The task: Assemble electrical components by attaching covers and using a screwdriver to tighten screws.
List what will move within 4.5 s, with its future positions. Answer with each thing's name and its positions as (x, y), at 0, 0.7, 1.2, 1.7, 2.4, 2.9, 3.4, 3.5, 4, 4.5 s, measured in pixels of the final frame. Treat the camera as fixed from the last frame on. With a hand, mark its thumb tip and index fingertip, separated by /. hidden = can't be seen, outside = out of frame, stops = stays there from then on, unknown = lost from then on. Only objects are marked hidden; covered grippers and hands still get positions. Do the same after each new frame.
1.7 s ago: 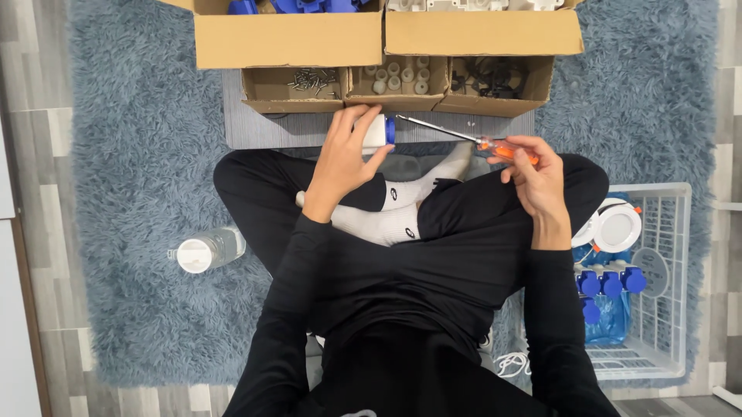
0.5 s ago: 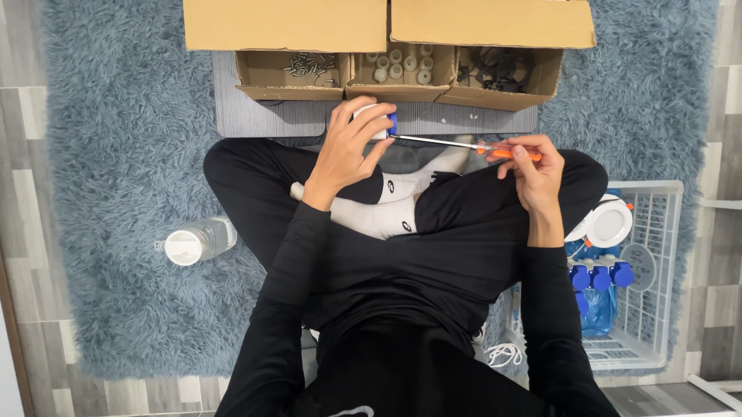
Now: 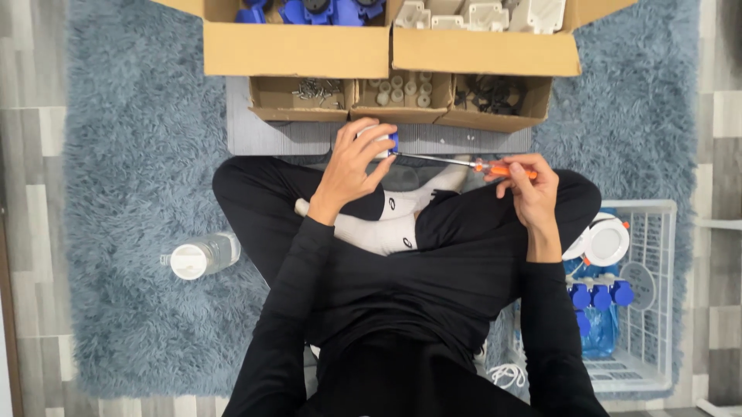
left hand: (395, 155)/(395, 144) (391, 159)/(398, 149) (390, 161)/(398, 152) (389, 161)/(397, 152) (390, 162)/(397, 151) (390, 162)/(397, 153) (393, 161)/(396, 153) (395, 160)/(396, 154) (397, 152)/(402, 147) (349, 113)/(351, 115)
right hand: (515, 163)/(507, 157) (495, 173)/(499, 160) (501, 163)/(497, 155) (503, 159)/(494, 157) (501, 164)/(502, 159) (499, 165)/(500, 152) (501, 164)/(497, 158) (504, 165)/(501, 157) (510, 168)/(507, 159) (519, 166)/(515, 157)

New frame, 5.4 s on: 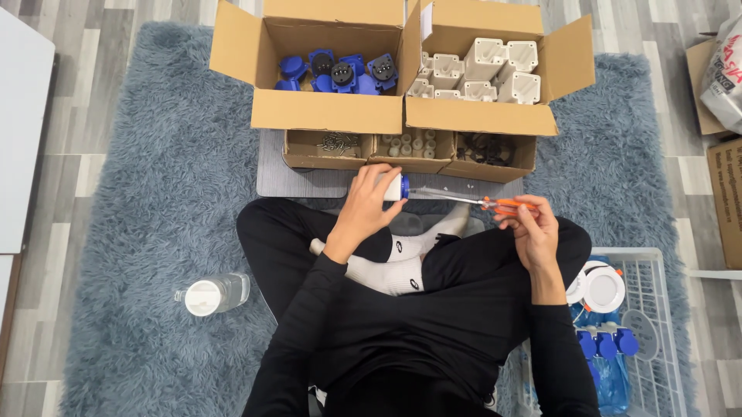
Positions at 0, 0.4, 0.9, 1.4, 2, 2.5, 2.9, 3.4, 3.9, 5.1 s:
left hand: (402, 200)/(400, 169) (400, 206)/(407, 185) (411, 202)/(406, 196) stops
right hand: (525, 206)/(518, 195) (528, 209)/(520, 202) (522, 212)/(516, 206) (519, 214)/(513, 207) (516, 213)/(512, 205) (500, 216)/(501, 205) (498, 209)/(494, 201) (507, 200)/(491, 201) (497, 212)/(499, 197) (500, 212)/(504, 194)

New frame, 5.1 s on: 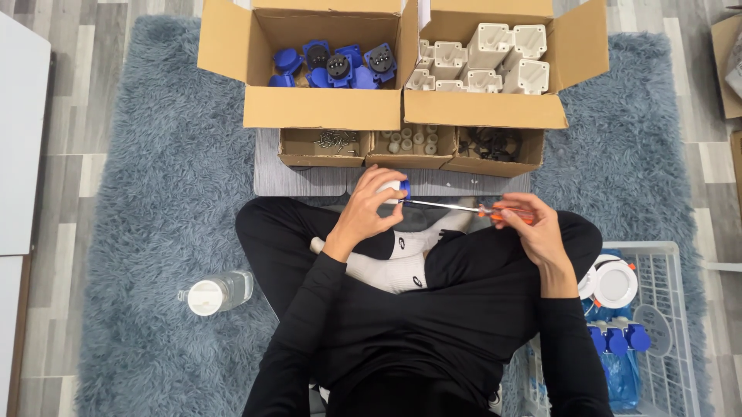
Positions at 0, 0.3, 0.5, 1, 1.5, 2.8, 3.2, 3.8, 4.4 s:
orange-handled screwdriver: (480, 210) (483, 211) (485, 213) (450, 268) (393, 324) stops
white plastic socket housing: (390, 191) (389, 191) (385, 187) (376, 170) stops
blue socket cover with black terminal block: (405, 190) (402, 190) (401, 184) (394, 170) stops
left hand: (400, 204)/(403, 196) (403, 200)/(404, 193) (402, 198)/(408, 192) (343, 156)/(347, 149) (394, 204)/(399, 197) (434, 257)/(444, 207) (380, 264)/(372, 246) (438, 238)/(435, 235) (382, 202)/(402, 172)
right hand: (501, 211)/(504, 192) (504, 217)/(507, 202) (506, 220)/(509, 204) (468, 270)/(462, 264) (421, 317)/(407, 306) (390, 276)/(379, 223) (384, 270)/(372, 240) (400, 243)/(391, 247) (409, 222)/(409, 198)

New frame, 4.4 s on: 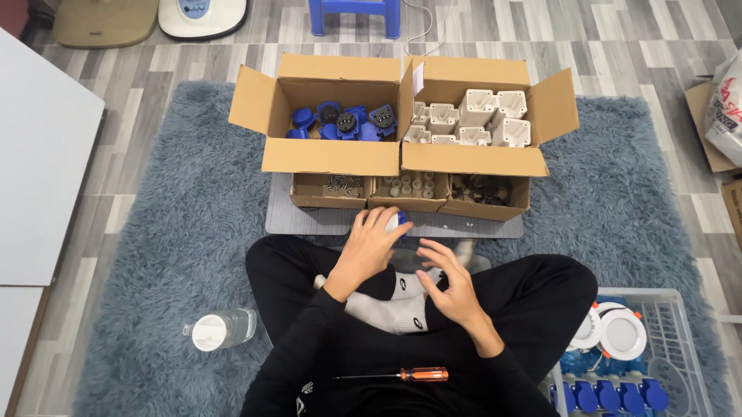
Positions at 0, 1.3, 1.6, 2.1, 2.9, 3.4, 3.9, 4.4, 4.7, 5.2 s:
orange-handled screwdriver: (403, 375) (403, 375) (403, 375) (403, 375) (396, 372) (426, 340) (430, 294) (430, 297) (430, 306) (427, 311)
blue socket cover with black terminal block: (402, 220) (393, 244) (406, 280) (397, 258) (365, 250) (355, 254) (356, 258) (357, 265) stops
left hand: (390, 251)/(410, 223) (408, 257)/(404, 237) (425, 299)/(414, 273) (412, 282)/(390, 262) (335, 253)/(354, 239) (326, 248)/(347, 244) (332, 248)/(360, 250) (373, 256)/(373, 262) stops
right hand: (419, 271)/(418, 248) (424, 260)/(420, 246) (423, 261)/(413, 256) (446, 236)/(437, 241) (409, 380)/(413, 374) (434, 358)/(426, 348) (441, 313)/(440, 299) (441, 315)/(440, 301) (436, 323)/(434, 307) (435, 324)/(430, 313)

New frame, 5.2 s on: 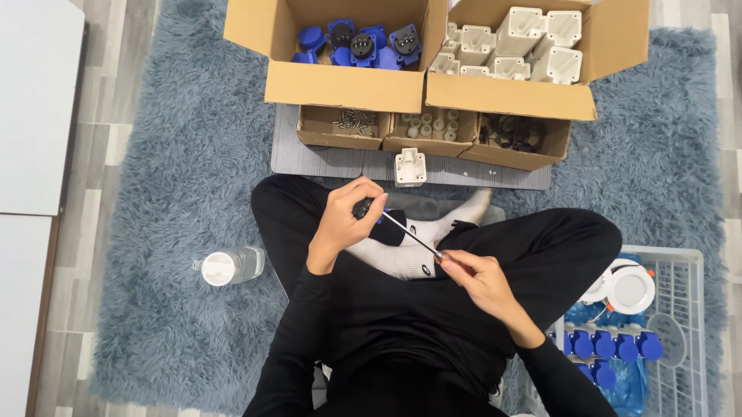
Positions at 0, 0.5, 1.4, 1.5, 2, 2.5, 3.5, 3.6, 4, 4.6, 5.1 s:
orange-handled screwdriver: (438, 255) (436, 253) (431, 259) (433, 254) (432, 257) (433, 258) (434, 258) (434, 258) (435, 258) (429, 268) (424, 275)
left hand: (386, 194)/(384, 206) (384, 189)/(382, 201) (388, 194)/(382, 208) (387, 193)/(382, 207) (381, 190)/(379, 201) (385, 192)/(375, 202) (387, 187)/(379, 199) (386, 187)/(379, 199) (388, 182)/(382, 195) (391, 184)/(384, 202) (377, 195)/(371, 196)
right hand: (445, 266)/(441, 254) (441, 266)/(440, 252) (435, 271)/(432, 254) (436, 267)/(435, 249) (433, 268)/(430, 249) (434, 267)/(431, 247) (436, 269)/(430, 251) (436, 269)/(431, 251) (439, 269)/(428, 254) (440, 267)/(419, 273) (432, 279)/(416, 285)

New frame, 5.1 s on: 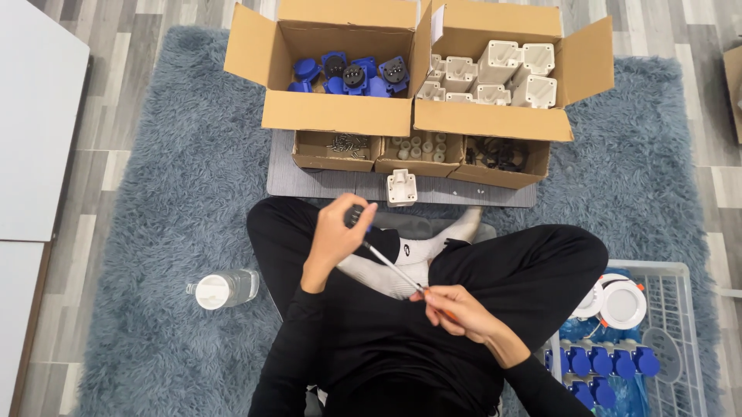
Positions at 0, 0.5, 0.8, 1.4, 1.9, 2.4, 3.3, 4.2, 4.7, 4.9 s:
orange-handled screwdriver: (420, 288) (409, 327) (415, 337) stops
blue socket cover with black terminal block: (356, 218) (367, 220) (389, 240) (422, 258) (415, 266) (420, 263) (418, 247) (419, 240) stops
left hand: (374, 210)/(368, 212) (386, 235)/(380, 206) (399, 230)/(402, 223) (422, 236)/(433, 244) (410, 244)/(424, 270) (411, 239)/(427, 250) (429, 257)/(429, 235) (420, 256)/(418, 224) stops
right hand: (428, 295)/(412, 301) (416, 336)/(409, 324) (419, 298)/(423, 286) (407, 269)/(420, 232) (441, 276)/(428, 250) (404, 276)/(420, 242) (424, 257)/(431, 229) (426, 257)/(433, 224) (423, 256)/(425, 236) (423, 258)/(425, 239)

